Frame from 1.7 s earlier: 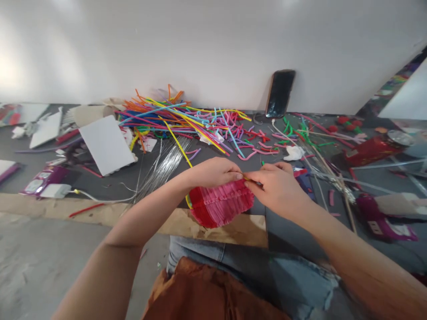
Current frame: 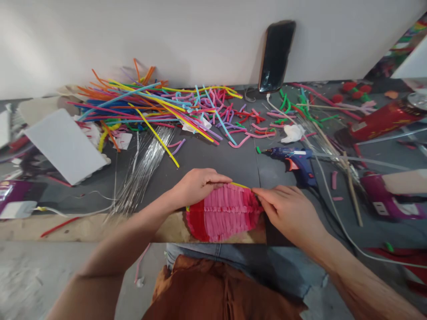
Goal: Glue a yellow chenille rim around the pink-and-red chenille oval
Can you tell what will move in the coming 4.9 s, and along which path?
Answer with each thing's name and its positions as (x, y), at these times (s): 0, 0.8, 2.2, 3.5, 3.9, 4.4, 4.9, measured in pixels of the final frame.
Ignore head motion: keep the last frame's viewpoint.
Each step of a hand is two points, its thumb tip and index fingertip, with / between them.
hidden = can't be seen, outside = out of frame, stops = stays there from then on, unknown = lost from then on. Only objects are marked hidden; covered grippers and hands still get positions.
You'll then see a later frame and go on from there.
pink-and-red chenille oval with stem: (222, 211) (234, 215) (236, 213) (229, 210) stops
left hand: (220, 181)/(232, 182) (238, 227)/(239, 198) (238, 222)/(240, 196) (244, 220)/(247, 200) (238, 211)/(253, 201) (240, 214)/(256, 204) (241, 214)/(254, 203)
right hand: (261, 196)/(252, 191) (266, 201)/(253, 196) (262, 203)/(253, 200) (268, 215)/(256, 214) (266, 218)/(259, 218) (272, 214)/(262, 212) (266, 212)/(258, 216)

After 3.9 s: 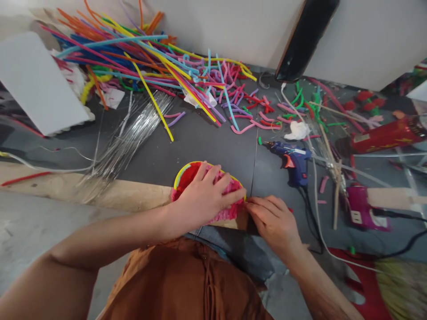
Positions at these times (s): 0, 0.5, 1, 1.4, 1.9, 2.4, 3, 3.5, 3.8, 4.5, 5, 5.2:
pink-and-red chenille oval with stem: (215, 194) (216, 193) (215, 193) (215, 193) (207, 189) (215, 166) (216, 167) (216, 166) (216, 168) (223, 171) (217, 174) (214, 179)
yellow chenille stem: (228, 174) (229, 174) (229, 174) (229, 174) (225, 173) (241, 158) (242, 159) (242, 160) (243, 161) (251, 160) (261, 159) (252, 152)
left hand: (225, 196)/(242, 189) (226, 199)/(244, 192) (227, 199)/(242, 192) (227, 199)/(242, 191) (221, 222)/(231, 210) (209, 214)/(218, 204) (205, 218)/(216, 208) (211, 230)/(218, 204) (213, 228)/(220, 205) (221, 159)/(230, 152) (225, 141)/(227, 143) (226, 146)/(231, 146)
right hand: (251, 207)/(244, 206) (258, 205)/(248, 201) (252, 202)/(243, 204) (246, 201)/(243, 203) (247, 205)/(242, 206) (226, 205)/(226, 208) (226, 203)/(224, 206) (226, 203)/(222, 206) (249, 200)/(241, 195) (240, 199)/(230, 198) (257, 182)/(248, 179) (254, 154)/(249, 148)

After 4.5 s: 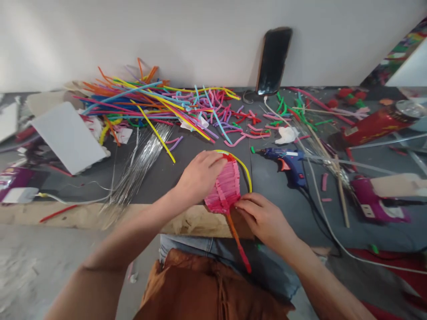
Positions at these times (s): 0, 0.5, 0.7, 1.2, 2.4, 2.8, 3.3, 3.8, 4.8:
pink-and-red chenille oval with stem: (223, 184) (220, 187) (217, 192) (217, 199) (219, 200) (219, 201) (218, 202) (218, 204) (221, 204)
yellow chenille stem: (246, 170) (258, 167) (247, 162) (230, 166) (233, 167) (268, 175) (260, 174) (261, 175) (235, 168)
blue hot glue gun: (288, 160) (288, 160) (288, 160) (288, 160) (288, 160) (288, 160) (285, 157) (299, 156) (253, 178)
left hand: (219, 173)/(227, 166) (222, 156)/(224, 158) (224, 160)/(228, 160) (221, 163)/(229, 159) (216, 167)/(216, 169) (218, 167)/(216, 170) (217, 168)/(217, 171) (216, 169)/(217, 171) (212, 173)/(220, 170)
right hand: (243, 208)/(233, 208) (254, 190)/(246, 188) (249, 164)/(243, 159) (233, 168)/(232, 170) (239, 170)/(236, 172) (300, 157)/(300, 158) (284, 164)/(294, 168) (289, 168)/(297, 163) (246, 185)/(249, 176)

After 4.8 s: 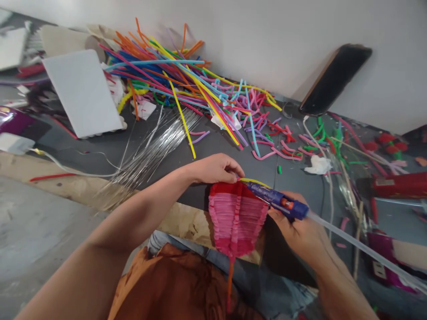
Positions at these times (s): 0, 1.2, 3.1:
pink-and-red chenille oval with stem: (237, 218) (236, 217) (236, 208)
yellow chenille stem: (263, 184) (289, 205) (245, 209)
blue hot glue gun: (280, 202) (332, 190) (272, 170)
left hand: (235, 182)/(243, 180) (231, 178)/(245, 177) (232, 183)/(224, 185)
right hand: (272, 207)/(275, 197) (318, 193)/(304, 206) (270, 177)/(262, 180)

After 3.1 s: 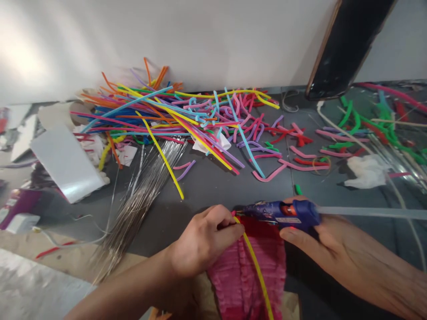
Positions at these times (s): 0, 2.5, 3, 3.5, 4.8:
blue hot glue gun: (284, 213) (298, 220) (286, 221) (294, 220) (316, 213)
right hand: (283, 224)/(275, 220) (289, 228)/(287, 227) (282, 230)/(279, 226) (289, 229)/(284, 224) (316, 231)/(298, 230)

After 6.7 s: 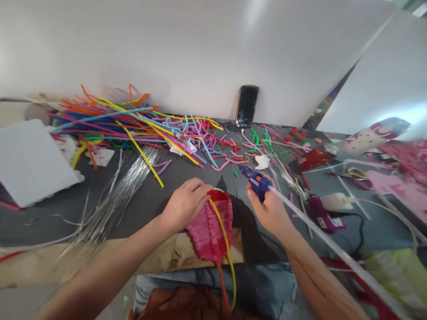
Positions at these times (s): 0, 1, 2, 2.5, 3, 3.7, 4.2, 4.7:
yellow chenille stem: (228, 248) (235, 260) (225, 237) (224, 231) (222, 227) stops
blue hot glue gun: (252, 187) (256, 181) (236, 188) (231, 187) (233, 187) (236, 187) (237, 187) (233, 187)
left hand: (209, 195)/(214, 192) (260, 213)/(255, 231) (201, 211)/(203, 200) stops

